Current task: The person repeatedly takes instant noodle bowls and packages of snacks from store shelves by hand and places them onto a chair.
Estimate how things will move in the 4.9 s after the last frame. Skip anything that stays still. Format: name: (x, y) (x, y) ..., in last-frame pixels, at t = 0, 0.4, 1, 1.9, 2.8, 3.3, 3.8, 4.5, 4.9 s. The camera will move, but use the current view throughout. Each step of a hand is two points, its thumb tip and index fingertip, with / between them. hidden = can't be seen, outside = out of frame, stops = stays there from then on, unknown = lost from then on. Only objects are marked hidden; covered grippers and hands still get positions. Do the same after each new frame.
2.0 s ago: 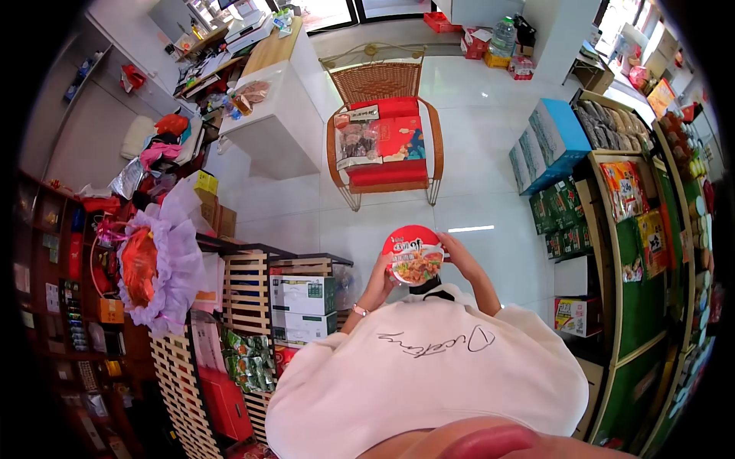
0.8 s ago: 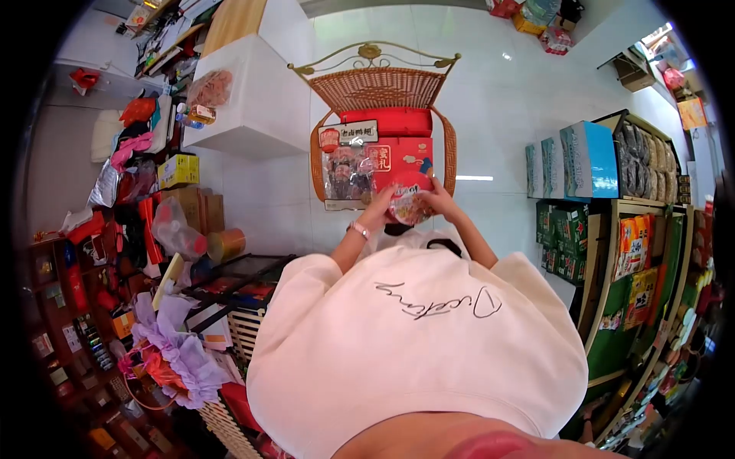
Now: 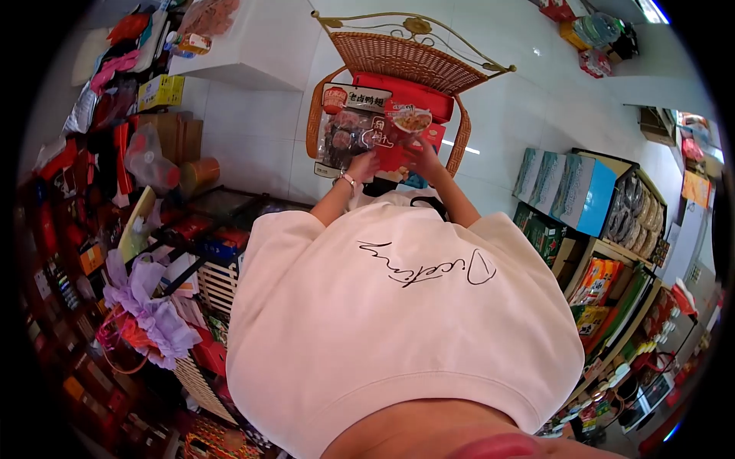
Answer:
red instant noodle bowl: (410, 117) (395, 134) (396, 148) hidden hidden hidden hidden hidden hidden
left hand: (373, 152)/(377, 154) (340, 197)/(341, 197) (382, 280)/(384, 278) (398, 348)/(399, 343) (357, 373)/(359, 369) (335, 377)/(336, 374) (327, 385)/(330, 382) (266, 401)/(266, 397) (258, 403)/(257, 400)
right hand: (419, 136)/(409, 136) (406, 127)/(402, 126) (403, 138)/(406, 131) (333, 312)/(327, 307) (293, 336)/(295, 335) (283, 350)/(284, 349) (269, 356)/(276, 353) (249, 391)/(250, 387) (248, 394)/(243, 389)

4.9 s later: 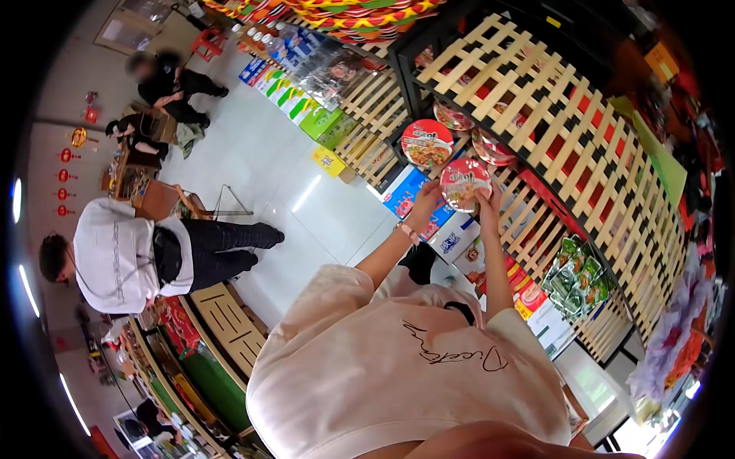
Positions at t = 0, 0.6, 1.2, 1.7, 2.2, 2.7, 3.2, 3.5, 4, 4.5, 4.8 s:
red instant noodle bowl: (465, 185) (442, 274) (464, 310) (477, 330) (458, 355) (409, 392) (414, 425) (446, 450) outside outside outside
left hand: (441, 189)/(442, 181) (417, 285)/(419, 272) (439, 319)/(441, 309) (456, 336)/(455, 330) (435, 363)/(435, 357) (387, 395)/(388, 393) (395, 427)/(396, 423) (436, 452)/(435, 447) outside outside outside
right hand: (479, 191)/(489, 181) (467, 280)/(470, 274) (487, 313)/(491, 309) (500, 337)/(503, 335) (479, 362)/(481, 356) (430, 401)/(433, 397) (428, 435)/(431, 433) (457, 457)/(459, 458) outside outside outside

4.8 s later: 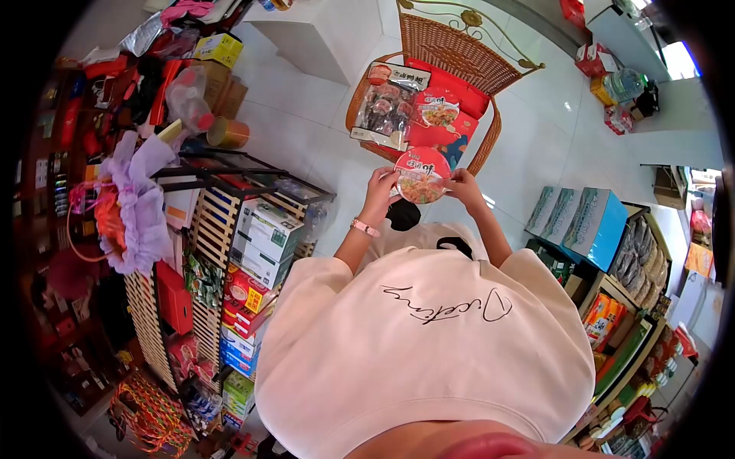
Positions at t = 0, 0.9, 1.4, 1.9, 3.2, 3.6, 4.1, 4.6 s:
red instant noodle bowl: (421, 176) (453, 144) stops
left hand: (397, 174)/(395, 172) (439, 150)/(439, 148) (443, 225)/(443, 223) (482, 308)/(482, 306) (364, 368)/(366, 363) (363, 370)/(364, 368) (310, 390)/(313, 387) (276, 394)/(279, 390)
right hand: (442, 182)/(449, 178) (469, 139)/(469, 137) (472, 159)/(476, 160) (431, 235)/(431, 235) (319, 297)/(322, 294) (306, 297)/(310, 293) (276, 360)/(277, 359) (235, 357)/(237, 357)

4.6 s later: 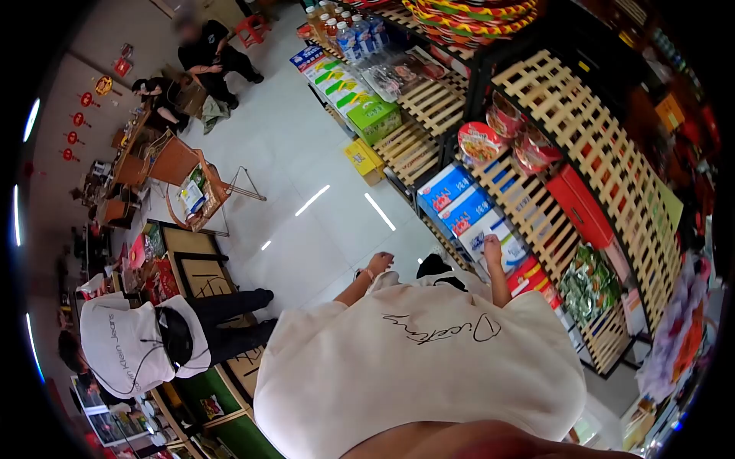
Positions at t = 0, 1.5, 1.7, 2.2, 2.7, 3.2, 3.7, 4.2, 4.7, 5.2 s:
red instant noodle bowl: (480, 142) (427, 245) (433, 285) (391, 411) (406, 436) outside outside outside outside outside
left hand: (392, 255)/(393, 257) (435, 222)/(433, 222) (450, 270)/(450, 269) (414, 417)/(417, 412) (429, 440)/(428, 436) outside outside outside outside outside
right hand: (486, 238)/(483, 239) (425, 264)/(430, 273) (422, 306)/(422, 312) (376, 419)/(374, 419) (395, 444)/(392, 443) outside outside outside outside outside

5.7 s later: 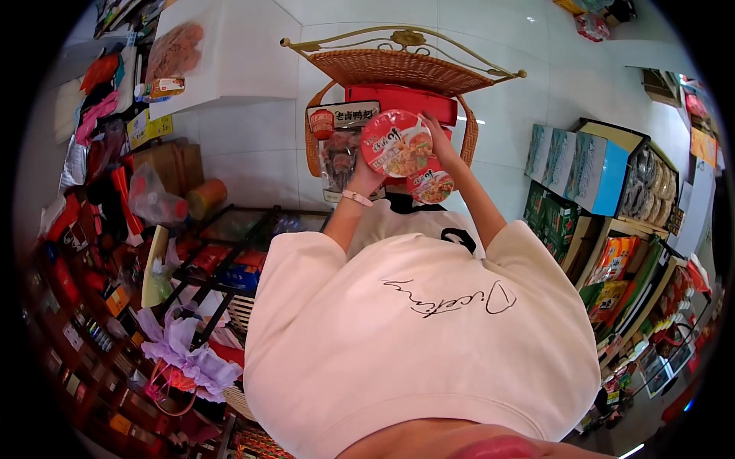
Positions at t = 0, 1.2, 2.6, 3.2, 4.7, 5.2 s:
red instant noodle bowl: (432, 184) (427, 180) (399, 159) stops
red instant noodle bowl: (396, 143) (402, 87) stops
left hand: (365, 134)/(390, 132) (403, 157)/(403, 165) (437, 286)/(437, 283) (436, 327)/(433, 324) (358, 381)/(358, 379) (322, 398)/(322, 398)
right hand: (422, 120)/(420, 109) (445, 156)/(440, 161) (462, 200)/(466, 198) (392, 273)/(391, 271) (319, 378)/(318, 381) (286, 394)/(284, 393)

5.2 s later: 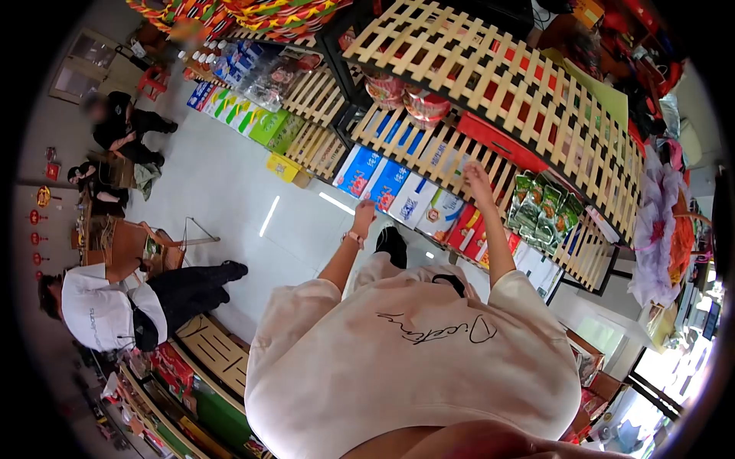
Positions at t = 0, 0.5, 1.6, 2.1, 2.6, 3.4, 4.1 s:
red instant noodle bowl: (426, 106) (425, 107) (521, 368) (493, 438) (506, 437) (555, 433) (583, 409)
left hand: (373, 204)/(375, 205) (412, 118)/(402, 93) (489, 369)/(532, 343) (472, 435)/(506, 426) (494, 435)/(517, 427) (551, 433)/(566, 425) (583, 404)/(589, 400)
right hand: (466, 172)/(465, 166) (450, 110)/(449, 112) (500, 378)/(522, 388) (474, 441)/(487, 453) (493, 446)/(499, 450) (548, 441)/(546, 441) (577, 419)/(576, 417)

